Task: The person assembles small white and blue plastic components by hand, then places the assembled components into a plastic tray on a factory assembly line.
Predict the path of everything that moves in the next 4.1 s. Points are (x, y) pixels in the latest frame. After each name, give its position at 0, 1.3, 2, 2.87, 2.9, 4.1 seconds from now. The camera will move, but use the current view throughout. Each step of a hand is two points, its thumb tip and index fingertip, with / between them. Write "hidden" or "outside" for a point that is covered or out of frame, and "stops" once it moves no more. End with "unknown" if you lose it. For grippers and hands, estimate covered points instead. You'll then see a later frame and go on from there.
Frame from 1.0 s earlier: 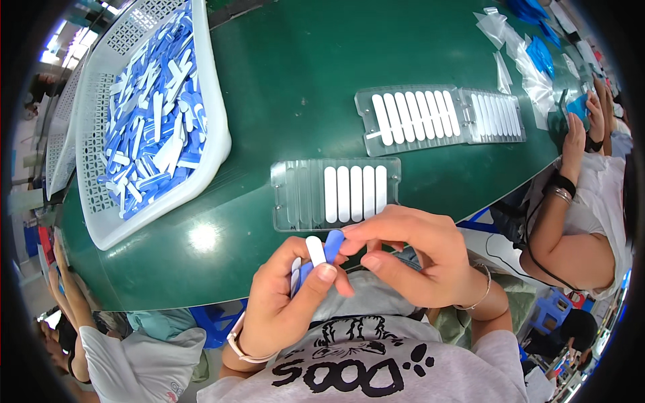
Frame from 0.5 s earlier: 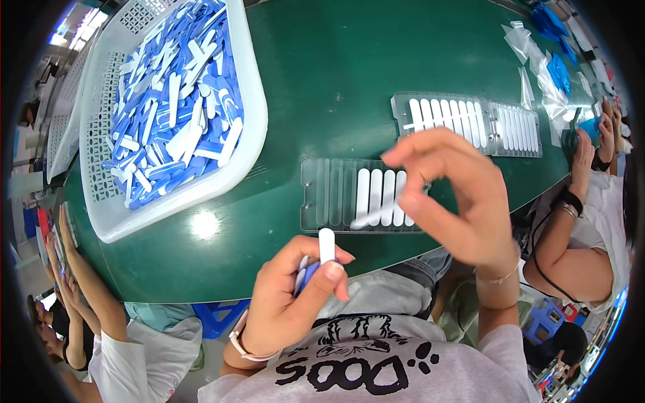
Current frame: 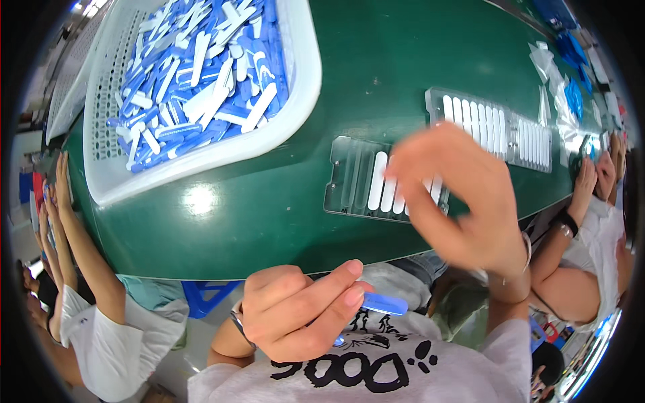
bunch of blue and white plastic strips: (340, 339) (317, 242) (293, 222) (333, 258) (320, 264) (501, 71)
white and blue plastic strip: (381, 303) (385, 184) stops
white and blue plastic strip: hidden (348, 241) (360, 165) (396, 199) stops
clear slotted plastic tray: (388, 182) (388, 182) (398, 179) (411, 204) (397, 206) (445, 141)
left hand: (357, 288)/(350, 289) (331, 251)/(343, 198) (311, 231)/(324, 213) (324, 281)/(332, 229) (321, 283)/(330, 232) (510, 86)/(503, 97)
right hand: (412, 187)/(414, 193) (369, 247)/(375, 225) (375, 229)/(371, 203) (444, 252)/(460, 186) (426, 258)/(442, 187) (571, 97)/(583, 121)

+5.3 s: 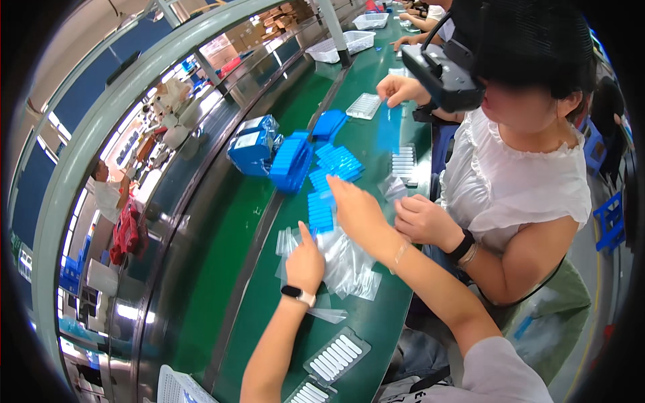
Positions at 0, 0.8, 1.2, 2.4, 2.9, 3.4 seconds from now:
bunch of blue and white plastic strips: hidden (270, 234) (268, 286) (267, 290) (258, 294) (226, 280)
pile of clear plastic bags: (338, 260) (339, 276) (324, 264) (293, 332) (308, 301) (358, 298)
left hand: (316, 242)/(304, 227) (276, 239)/(274, 227) (272, 288)/(275, 281) (271, 291)/(279, 288) (259, 300)/(265, 297) (227, 282)/(234, 282)
right hand: (342, 203)/(333, 182) (310, 243)/(311, 245) (311, 285)/(309, 269) (283, 324)/(274, 328) (278, 296)/(272, 279) (343, 328)/(343, 308)

